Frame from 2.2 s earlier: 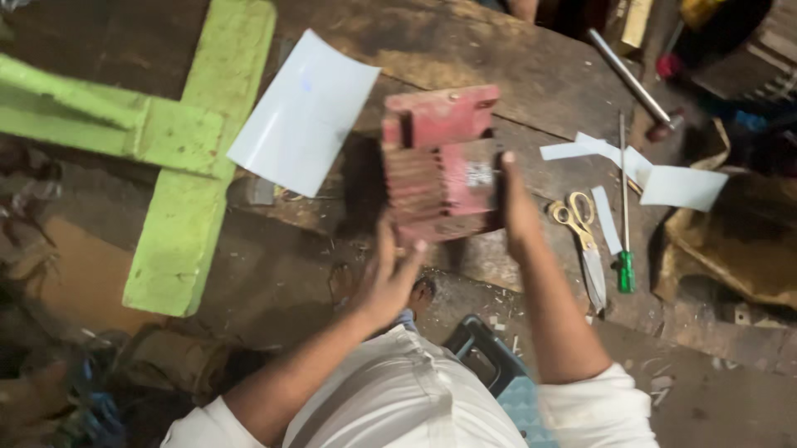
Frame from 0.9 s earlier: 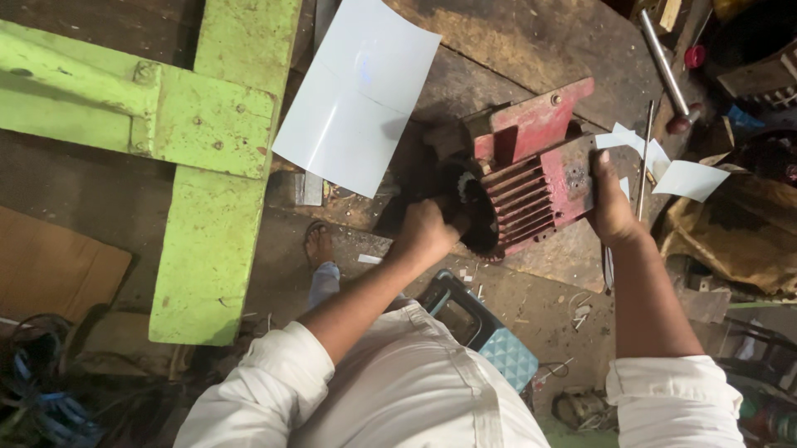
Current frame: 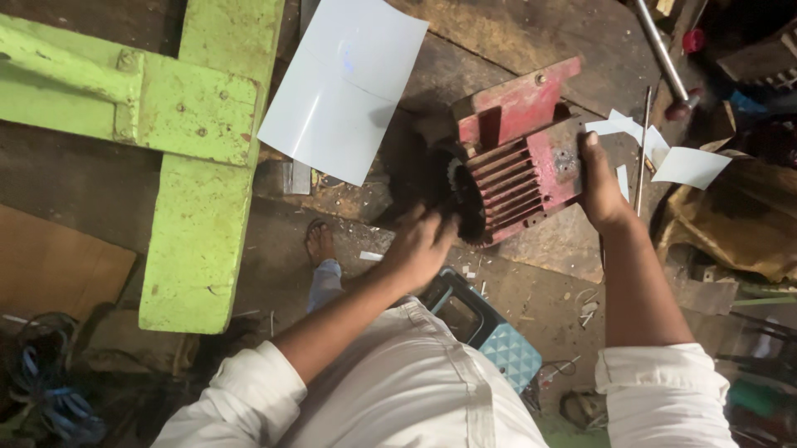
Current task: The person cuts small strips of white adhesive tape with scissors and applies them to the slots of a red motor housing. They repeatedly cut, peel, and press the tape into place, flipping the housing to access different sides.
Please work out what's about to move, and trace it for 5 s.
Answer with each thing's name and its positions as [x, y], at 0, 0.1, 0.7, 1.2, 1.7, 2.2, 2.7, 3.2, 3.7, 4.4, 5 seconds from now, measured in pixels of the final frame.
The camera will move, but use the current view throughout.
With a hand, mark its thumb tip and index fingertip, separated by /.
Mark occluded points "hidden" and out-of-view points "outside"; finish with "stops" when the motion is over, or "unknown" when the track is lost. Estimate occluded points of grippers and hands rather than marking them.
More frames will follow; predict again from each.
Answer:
red motor housing: [519, 159] [517, 156] [495, 146] [511, 141] stops
white tape strip: [601, 127] [601, 127] [601, 127] [601, 127] [606, 146] [657, 184] [721, 300] [707, 306] [670, 333] [623, 283] [666, 308]
left hand: [457, 223]/[450, 215] [466, 232]/[463, 218] [460, 97]/[445, 104] [450, 117]/[437, 101] [488, 213]/[481, 198] [602, 255]/[594, 235] [650, 267]/[652, 252] [633, 276]/[638, 265] [637, 280]/[626, 267] [575, 271]/[574, 236] [605, 281]/[614, 272]
right hand: [595, 139]/[564, 133] [593, 138]/[560, 133] [554, 176]/[521, 177] [599, 113]/[620, 109] [590, 127]/[635, 108] [663, 158]/[668, 149] [667, 280]/[674, 269] [657, 287]/[666, 283] [626, 273]/[630, 265] [615, 279]/[621, 257] [625, 305]/[638, 295]

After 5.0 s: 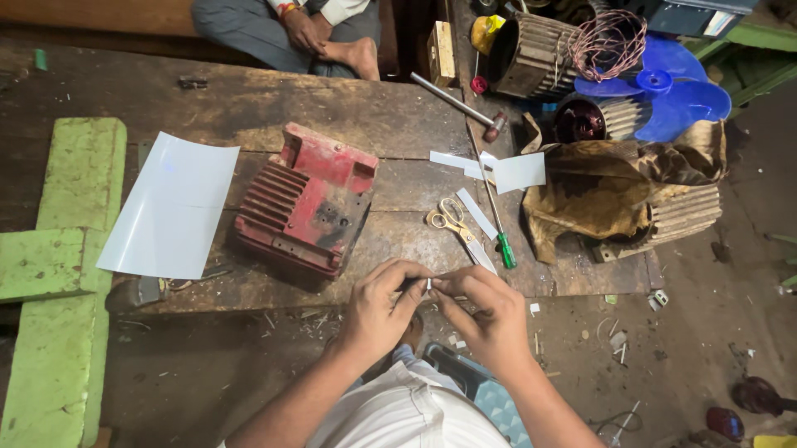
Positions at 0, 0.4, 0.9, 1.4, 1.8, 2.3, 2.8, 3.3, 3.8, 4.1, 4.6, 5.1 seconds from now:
gold-handled scissors: [463, 233] [463, 233] [463, 233] [465, 250] [458, 246] [460, 257] [462, 251] [467, 258] [458, 273] [462, 261] [453, 253] [463, 237]
white tape strip: [428, 285] [424, 305] [443, 268] [392, 243] [395, 241] [392, 242] [437, 261] [415, 253] [395, 246] [397, 246] [395, 245] [437, 232]
left hand: [418, 285]/[422, 274] [433, 278]/[431, 268] [435, 265]/[434, 258] [419, 268]/[424, 246] [420, 271]/[425, 243] [422, 270]/[425, 253] [447, 300]/[450, 290] [433, 233]/[434, 223] [424, 275]/[428, 248] [422, 276]/[429, 247] [426, 270]/[432, 254] [428, 218]/[430, 205]
right hand: [441, 300]/[445, 287] [445, 279]/[445, 274] [445, 274]/[445, 272] [444, 238]/[449, 224] [436, 241]/[437, 231] [440, 247]/[435, 236] [434, 238]/[438, 244] [445, 243]/[450, 234] [436, 255]/[435, 244] [434, 247]/[438, 238] [431, 241]/[431, 229] [432, 241]/[447, 207]

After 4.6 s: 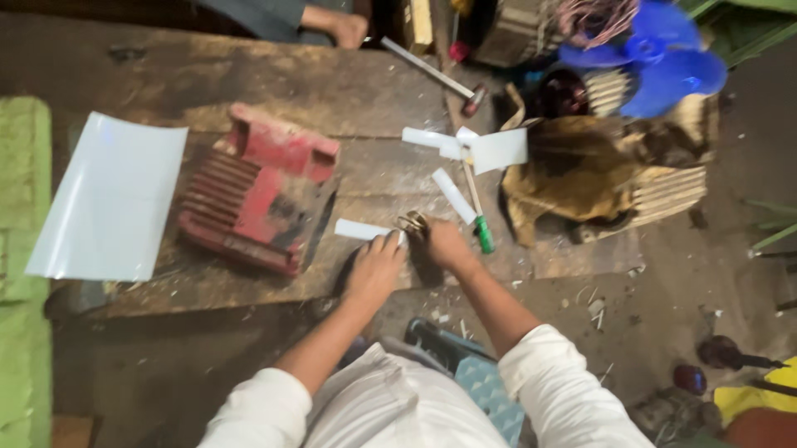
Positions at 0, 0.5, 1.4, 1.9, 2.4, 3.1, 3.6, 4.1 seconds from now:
red motor housing: [259, 190] [259, 190] [277, 186] [275, 187] [276, 188] [262, 195] stops
gold-handled scissors: [430, 236] [441, 217] stops
white tape strip: [367, 231] [412, 220] [315, 252] [302, 248] [318, 253] [301, 249] [304, 250] hidden
left hand: [400, 258]/[406, 240] [399, 206]/[400, 192] [264, 195]/[241, 160] [265, 197]/[240, 164] [265, 198]/[241, 164] [193, 181]/[199, 187] [195, 182]/[207, 194] [188, 191]/[192, 209]
right hand: [406, 225]/[407, 212] [404, 229]/[418, 194] [296, 246]/[296, 239] [302, 255]/[307, 241] [313, 262]/[318, 253] [300, 256]/[304, 247] [304, 250]/[317, 238] [303, 247]/[307, 231]

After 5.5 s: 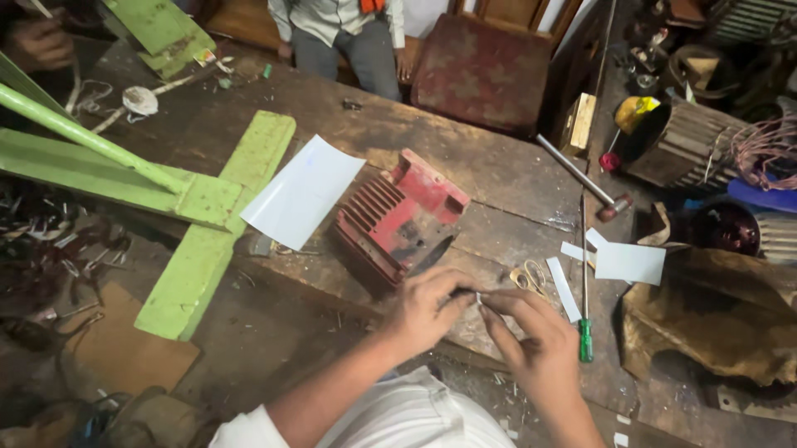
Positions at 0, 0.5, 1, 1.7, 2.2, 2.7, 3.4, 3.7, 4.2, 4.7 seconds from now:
gold-handled scissors: [536, 289] [536, 289] [536, 289] [536, 289] [536, 289] [536, 289] [536, 289] [541, 296] [533, 310] [534, 310]
white tape strip: [479, 300] [476, 287] [432, 328] [478, 331] [472, 318] [487, 316] [496, 328] [449, 293] [461, 293] [458, 293]
left hand: [468, 297]/[472, 286] [450, 288]/[454, 280] [410, 299]/[409, 290] [413, 338]/[431, 309] [424, 314]/[423, 304] [437, 309]/[438, 301] [480, 317]/[484, 312] [488, 311]/[491, 305] [483, 323]/[492, 298] [484, 324]/[489, 311]
right hand: [488, 315]/[490, 300] [469, 294]/[473, 290] [442, 312]/[446, 301] [489, 332]/[496, 315] [460, 332]/[461, 318] [473, 321]/[479, 316] [494, 333]/[500, 327] [530, 293]/[547, 272] [503, 296]/[511, 290] [512, 297]/[508, 288]

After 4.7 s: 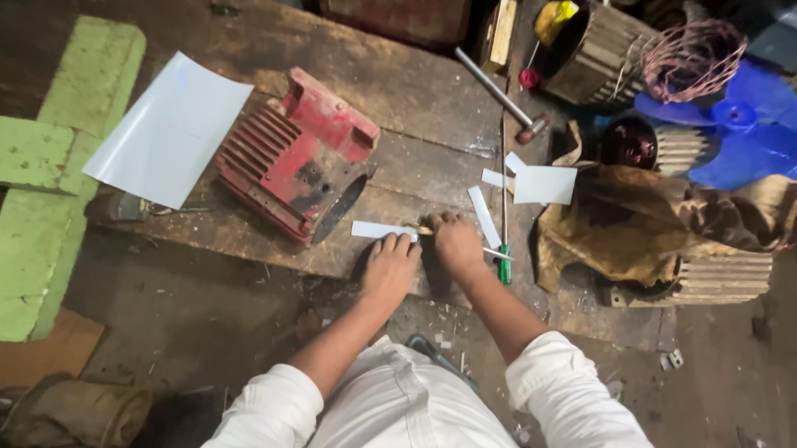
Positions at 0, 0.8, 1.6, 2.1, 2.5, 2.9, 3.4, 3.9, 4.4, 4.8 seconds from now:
red motor housing: [298, 158] [298, 158] [298, 158] [298, 158] [298, 158] [298, 158] [298, 158] [317, 158] stops
gold-handled scissors: [458, 240] [478, 245] [450, 259] [451, 256] [453, 240] [455, 230] stops
white tape strip: [384, 231] [439, 262] [379, 231] [383, 230] [374, 227] [425, 218] [395, 238] [332, 225] [321, 229] [329, 234]
left hand: [410, 261]/[415, 247] [433, 228]/[427, 224] [403, 263]/[409, 241] [404, 263]/[411, 245] [412, 256]/[421, 244] [416, 217]/[421, 201] [379, 219]/[373, 206] [294, 137]/[273, 103] stops
right hand: [437, 230]/[433, 221] [445, 235]/[445, 228] [422, 235]/[424, 225] [424, 244]/[421, 231] [428, 217]/[441, 205] [431, 233]/[449, 207] [385, 244]/[392, 221] [335, 231]/[336, 225] [319, 228]/[317, 224] [326, 238]/[335, 225]

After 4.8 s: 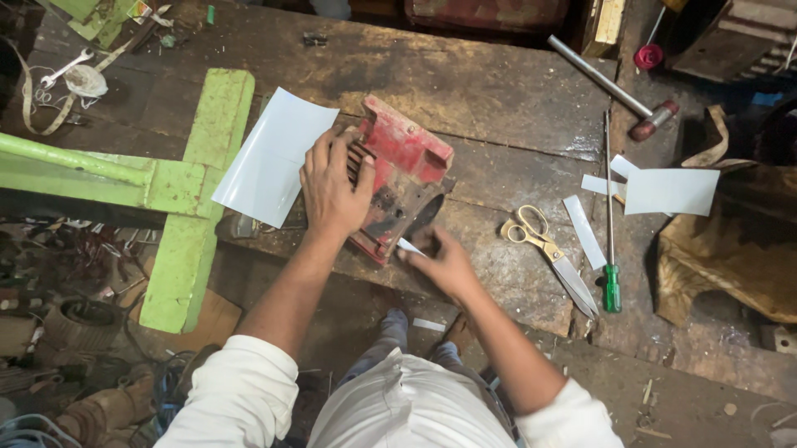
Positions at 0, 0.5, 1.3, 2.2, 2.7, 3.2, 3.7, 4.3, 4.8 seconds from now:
left hand: [371, 163]/[353, 132] [371, 162]/[355, 133] [370, 163]/[353, 134] [369, 163]/[355, 136] [369, 163]/[355, 136] [371, 162]/[354, 134] [330, 159]/[330, 156] [332, 159]/[333, 164] [331, 159]/[332, 153]
right hand: [407, 252]/[416, 239] [410, 263]/[422, 247] [410, 252]/[422, 244] [400, 237]/[403, 235] [411, 248]/[418, 248] [406, 246]/[408, 248] [400, 250]/[402, 243] [404, 240]/[423, 233] [412, 261]/[425, 251]

